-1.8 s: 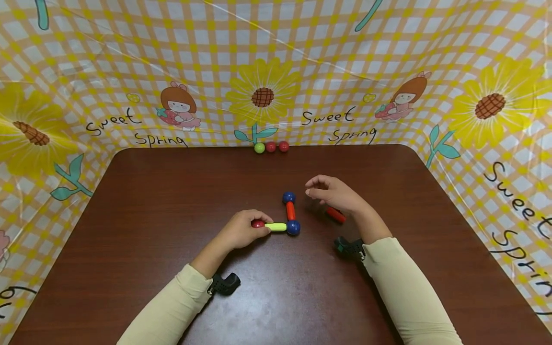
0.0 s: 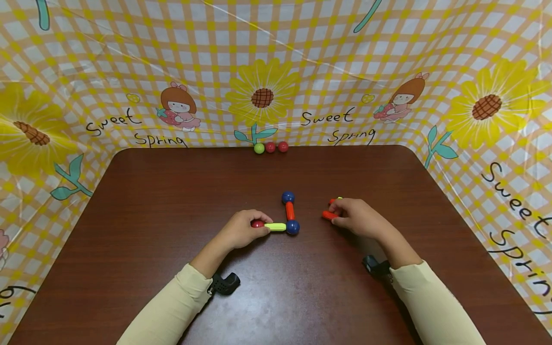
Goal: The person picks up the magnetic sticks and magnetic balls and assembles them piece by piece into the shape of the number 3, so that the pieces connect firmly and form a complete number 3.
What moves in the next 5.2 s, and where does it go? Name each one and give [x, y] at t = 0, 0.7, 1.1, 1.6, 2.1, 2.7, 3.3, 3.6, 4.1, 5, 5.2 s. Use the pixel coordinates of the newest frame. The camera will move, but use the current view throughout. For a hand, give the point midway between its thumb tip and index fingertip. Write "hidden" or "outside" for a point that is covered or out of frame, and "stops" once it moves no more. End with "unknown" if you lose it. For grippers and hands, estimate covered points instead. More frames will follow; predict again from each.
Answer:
red magnetic stick: [331, 217] [313, 196] [300, 185] [290, 178] [284, 181] stops
left hand: [285, 227] [285, 227] [285, 226] [285, 226] [285, 226] [285, 226] [285, 226] [285, 227] [271, 193] [272, 150] [273, 150]
right hand: [345, 216] [328, 196] [314, 183] [305, 177] [299, 181] stops

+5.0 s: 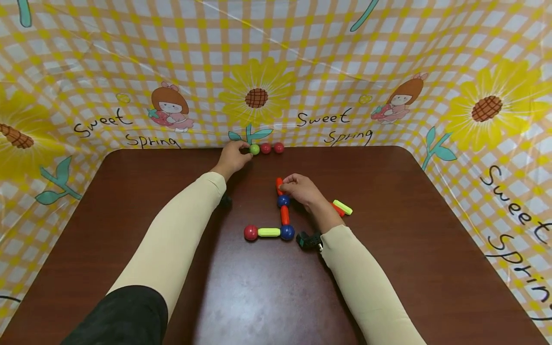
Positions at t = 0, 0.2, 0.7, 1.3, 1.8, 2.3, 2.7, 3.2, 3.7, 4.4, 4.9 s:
green magnetic ball: [254, 149] [254, 149] [255, 149] [256, 152] [259, 158] [267, 165] [268, 167] [274, 172] [278, 174] stops
left hand: [267, 151] [268, 151] [273, 150] [274, 152] [276, 157] [283, 163] [285, 165] [290, 169] [292, 171] [291, 173] [285, 191]

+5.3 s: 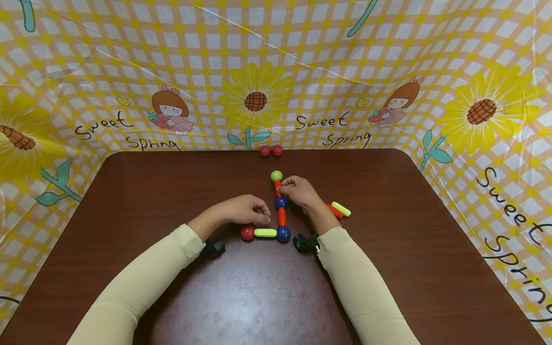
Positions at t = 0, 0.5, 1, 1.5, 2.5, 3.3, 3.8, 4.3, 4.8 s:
left hand: [283, 219] [281, 230] [281, 231] [281, 231] [266, 232] stops
right hand: [294, 187] [294, 187] [295, 187] [295, 188] [300, 187] [340, 198] [344, 207] [343, 211] [344, 213]

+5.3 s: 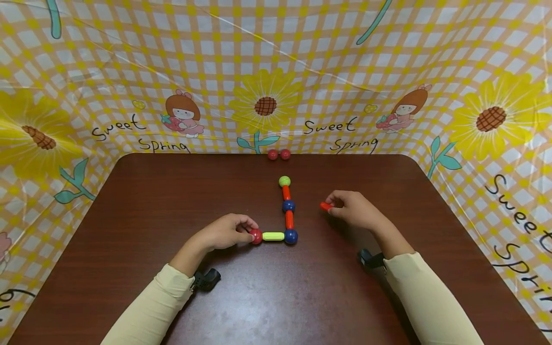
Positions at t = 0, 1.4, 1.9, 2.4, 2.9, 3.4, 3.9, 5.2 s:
red magnetic stick: [327, 206] [289, 175] [278, 171] [270, 174] [270, 180] stops
left hand: [270, 234] [271, 234] [271, 234] [271, 234] [271, 234] [271, 234] [270, 228] [263, 200]
right hand: [341, 207] [304, 175] [293, 171] [285, 173] [284, 178] stops

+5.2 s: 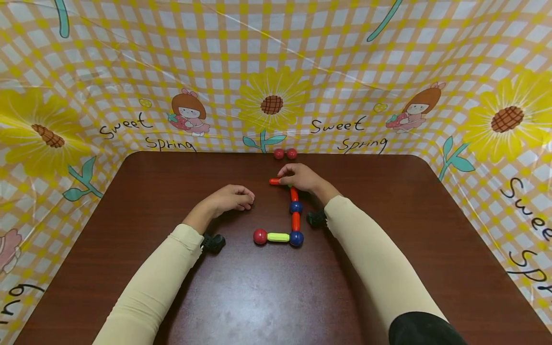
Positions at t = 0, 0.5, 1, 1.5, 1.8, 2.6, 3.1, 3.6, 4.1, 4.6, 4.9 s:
red magnetic ball: [279, 153] [279, 153] [279, 153] [279, 153] [279, 153] [279, 153] [280, 154] [276, 160] [270, 162] [261, 168] [259, 171]
left hand: [269, 200] [269, 200] [269, 198] [279, 179] [283, 169] [291, 156] [294, 156] [292, 157] [287, 162] [279, 169] [277, 172]

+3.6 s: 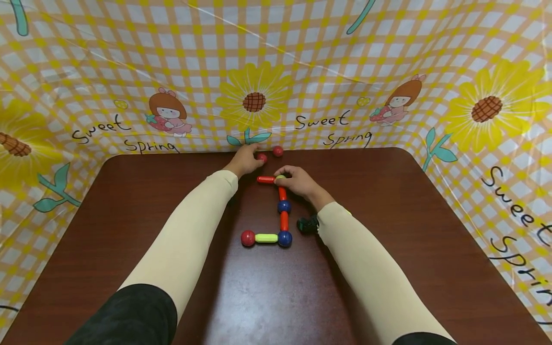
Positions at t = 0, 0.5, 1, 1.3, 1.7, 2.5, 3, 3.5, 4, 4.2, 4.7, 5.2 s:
red magnetic ball: [261, 158] [256, 160] [246, 167] [245, 171] [245, 175] [250, 178] stops
left hand: [278, 154] [273, 160] [265, 167] [264, 170] [263, 175] [267, 178] stops
right hand: [290, 179] [290, 179] [290, 179] [290, 179] [290, 179] [290, 179] [289, 179] [289, 179] [291, 174] [296, 173] [318, 179] [351, 194]

